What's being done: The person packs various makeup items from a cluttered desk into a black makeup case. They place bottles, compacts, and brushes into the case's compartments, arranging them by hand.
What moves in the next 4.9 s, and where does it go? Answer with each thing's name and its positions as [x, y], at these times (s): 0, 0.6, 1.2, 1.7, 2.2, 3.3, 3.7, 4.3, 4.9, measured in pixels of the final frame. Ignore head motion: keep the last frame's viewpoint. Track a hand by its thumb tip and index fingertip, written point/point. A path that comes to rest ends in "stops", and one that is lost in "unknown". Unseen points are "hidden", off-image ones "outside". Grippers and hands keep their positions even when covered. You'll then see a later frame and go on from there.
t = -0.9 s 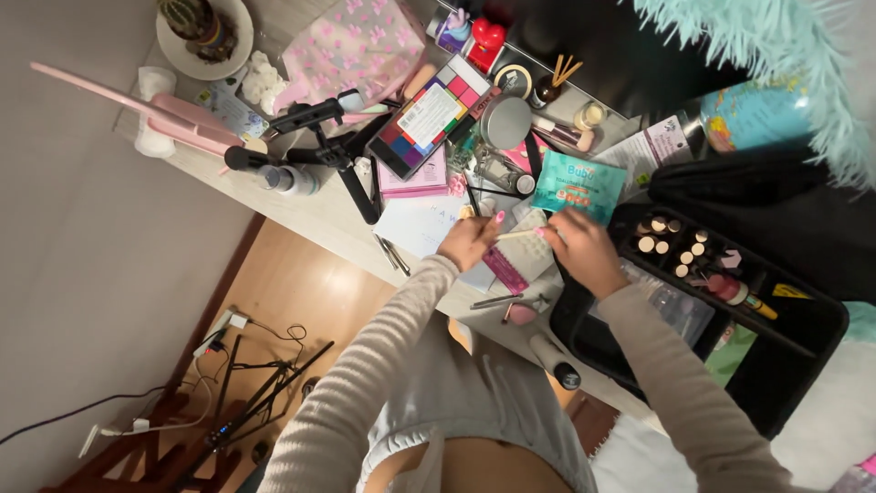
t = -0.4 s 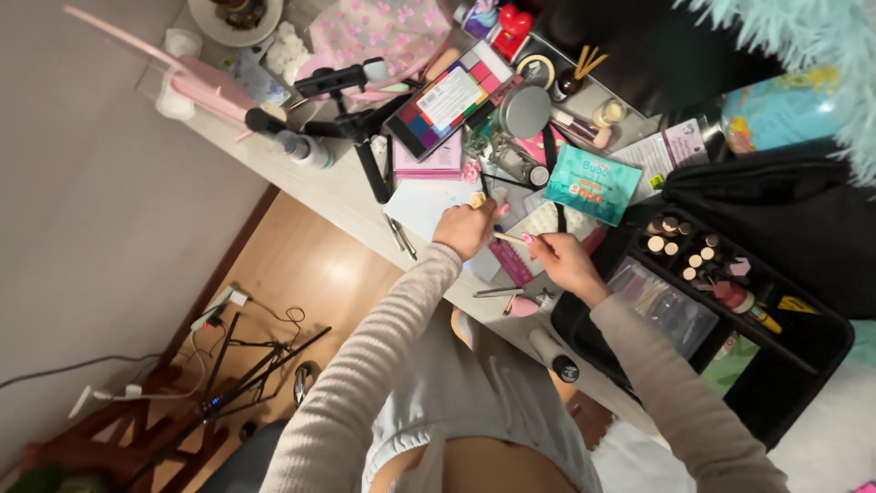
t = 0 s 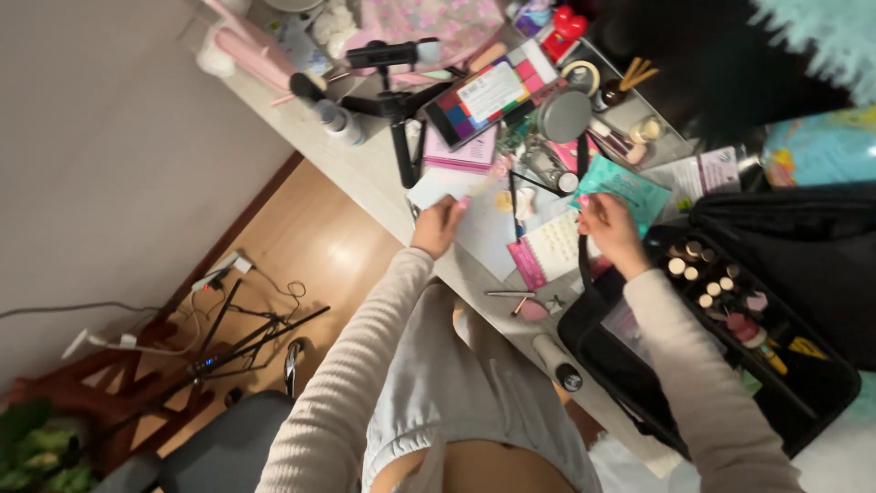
thin cream makeup pencil: [539, 234] [546, 226] [813, 366] [763, 361] [764, 356] [762, 359] [767, 369] [766, 357] [678, 380]
left hand: [465, 203]/[461, 210] [518, 244]/[520, 236] [694, 322]/[702, 313] [702, 333]/[709, 326] [704, 339]/[709, 333] [688, 338]/[693, 335] [682, 338]/[688, 334] [683, 340]/[688, 336] [647, 327]/[653, 321]
right hand: [583, 199]/[578, 203] [539, 235]/[533, 224] [816, 372]/[826, 367] [782, 374]/[775, 364] [782, 368]/[786, 360] [777, 371]/[780, 352] [807, 396]/[807, 387] [791, 390]/[787, 376] [721, 411]/[709, 392]

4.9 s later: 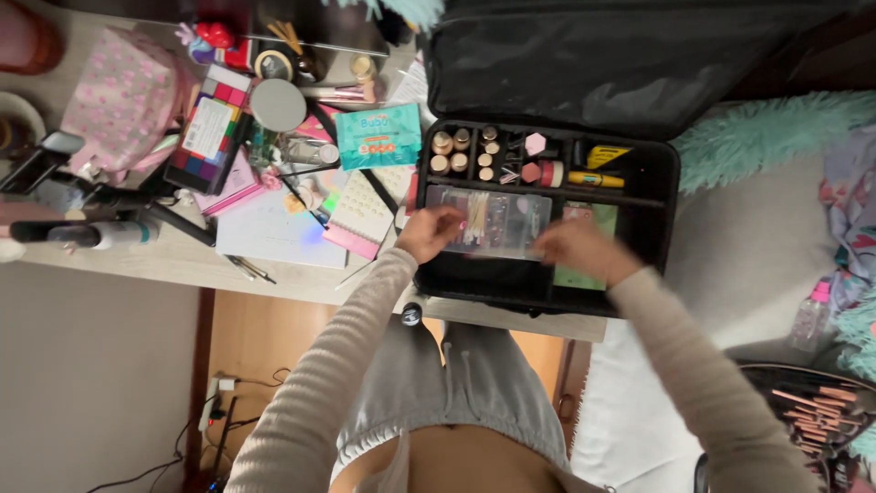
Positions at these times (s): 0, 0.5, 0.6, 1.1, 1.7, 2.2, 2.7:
thin cream makeup pencil: [501, 253] [450, 280] [450, 280] [441, 286] hidden hidden hidden
left hand: [458, 226]/[462, 217] [391, 232]/[393, 224] [378, 235]/[379, 228] [340, 242]/[343, 236] [266, 245]/[264, 242] [239, 236]/[236, 233] [238, 252]/[229, 261]
right hand: [549, 255]/[531, 246] [485, 280]/[485, 286] [484, 278]/[485, 285] [450, 279]/[444, 277] [338, 225]/[326, 215] [307, 210]/[293, 188] [285, 218]/[277, 201]

